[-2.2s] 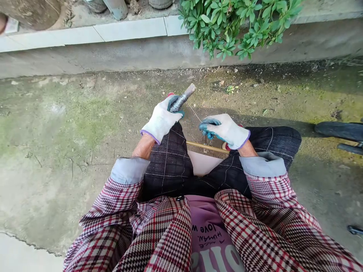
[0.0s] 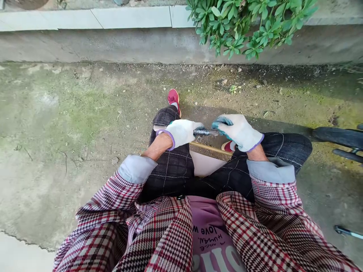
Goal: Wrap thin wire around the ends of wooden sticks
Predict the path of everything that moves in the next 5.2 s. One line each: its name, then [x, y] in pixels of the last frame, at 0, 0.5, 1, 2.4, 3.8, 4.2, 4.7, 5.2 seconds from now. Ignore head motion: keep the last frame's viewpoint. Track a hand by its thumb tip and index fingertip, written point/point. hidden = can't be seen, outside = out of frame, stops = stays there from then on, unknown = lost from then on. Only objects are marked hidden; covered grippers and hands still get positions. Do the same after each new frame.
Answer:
wire-wrapped wooden stick: [187, 131] [188, 113] [192, 129] [186, 126] [192, 121] [184, 124] [191, 129] [183, 127]
left hand: [194, 135]/[199, 133] [192, 119]/[196, 105] [195, 134]/[203, 128] [193, 127]/[196, 122] [197, 128]/[202, 117] [191, 126]/[195, 120] [196, 133]/[204, 127] [189, 129]/[195, 125]
right hand: [214, 124]/[218, 129] [205, 129]/[206, 133] [216, 120]/[217, 124] [210, 128]/[210, 131] [213, 117]/[215, 122] [209, 130]/[211, 134] [212, 119]/[215, 123] [209, 134]/[209, 137]

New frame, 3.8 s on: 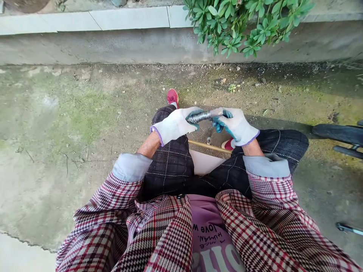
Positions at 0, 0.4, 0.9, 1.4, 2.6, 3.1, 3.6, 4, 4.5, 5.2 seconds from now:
wire-wrapped wooden stick: [190, 120] [183, 123] [189, 127] [182, 126] [192, 123] [184, 130] [191, 116] [186, 133] [186, 123] [186, 120]
left hand: [195, 126]/[201, 115] [190, 125]/[193, 119] [194, 132]/[202, 125] [187, 127]/[194, 124] [198, 129]/[205, 119] [190, 132]/[195, 129] [195, 122]/[199, 109] [193, 136]/[198, 134] [191, 124]/[196, 117] [191, 122]/[195, 114]
right hand: [211, 116]/[213, 120] [207, 128]/[209, 133] [210, 118]/[213, 121] [208, 132]/[208, 136] [214, 114]/[213, 117] [209, 128]/[212, 132] [207, 123]/[208, 127] [210, 120]/[214, 123] [205, 130]/[207, 132] [203, 130]/[206, 134]

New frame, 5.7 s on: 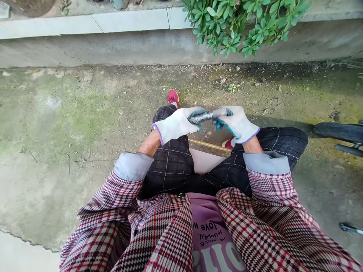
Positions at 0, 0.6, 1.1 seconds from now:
right hand: [212, 117]/[212, 118] [212, 117]/[214, 120] [204, 129]/[205, 132]

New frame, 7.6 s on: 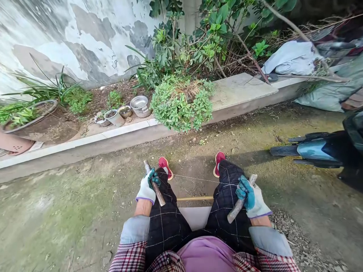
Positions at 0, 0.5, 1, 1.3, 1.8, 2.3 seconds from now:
wire-wrapped wooden stick: [154, 184] [167, 167] [182, 142] [204, 156] stops
bare wooden stick: [242, 199] [241, 197] [225, 188] [213, 190] [206, 194] [189, 188]
thin metal wire: [194, 178] [196, 170] hidden hidden hidden hidden
left hand: [155, 170]/[152, 170] [171, 162]/[167, 163] [184, 157]/[183, 154] [206, 200]/[205, 194] [208, 194]/[207, 192] [193, 191]/[191, 194]
right hand: [239, 178]/[242, 181] [240, 176]/[244, 182] [220, 172]/[223, 175] [203, 173]/[208, 175] [194, 178]/[198, 180] [192, 181]/[194, 185]

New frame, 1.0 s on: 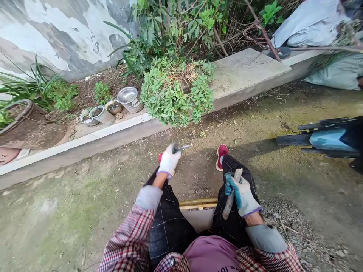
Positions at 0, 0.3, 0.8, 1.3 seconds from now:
wire-wrapped wooden stick: [179, 149] [207, 165] stops
bare wooden stick: [232, 194] [219, 196] [211, 201] [191, 194]
left hand: [183, 160]/[182, 156] [211, 206]/[209, 198] [213, 201]/[211, 196] [196, 199]/[195, 200]
right hand: [226, 176]/[229, 177] [206, 177]/[212, 178] [197, 184]/[201, 184] [194, 188]/[197, 190]

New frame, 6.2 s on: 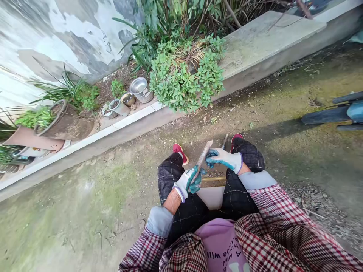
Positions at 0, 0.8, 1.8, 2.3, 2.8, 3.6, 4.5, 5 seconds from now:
bare wooden stick: [199, 164] [194, 174] [184, 167] [200, 186] [171, 163] [201, 184] [201, 183] [185, 167]
thin metal wire: hidden hidden [195, 161] [210, 177] [187, 164] [211, 168] [206, 172] [203, 175]
left hand: [199, 167]/[205, 173] [199, 179]/[197, 179] [191, 168]/[192, 171] [202, 192]/[198, 191] [176, 161]/[177, 163] [197, 189]/[198, 186] [196, 189]/[197, 185] [190, 172]/[189, 173]
right hand: [206, 161]/[207, 159] [204, 167]/[202, 167] [203, 166]/[205, 169] [209, 170]/[213, 170] [202, 177]/[205, 177] [215, 161]/[215, 161] [212, 172]/[214, 174] [206, 171]/[208, 172]

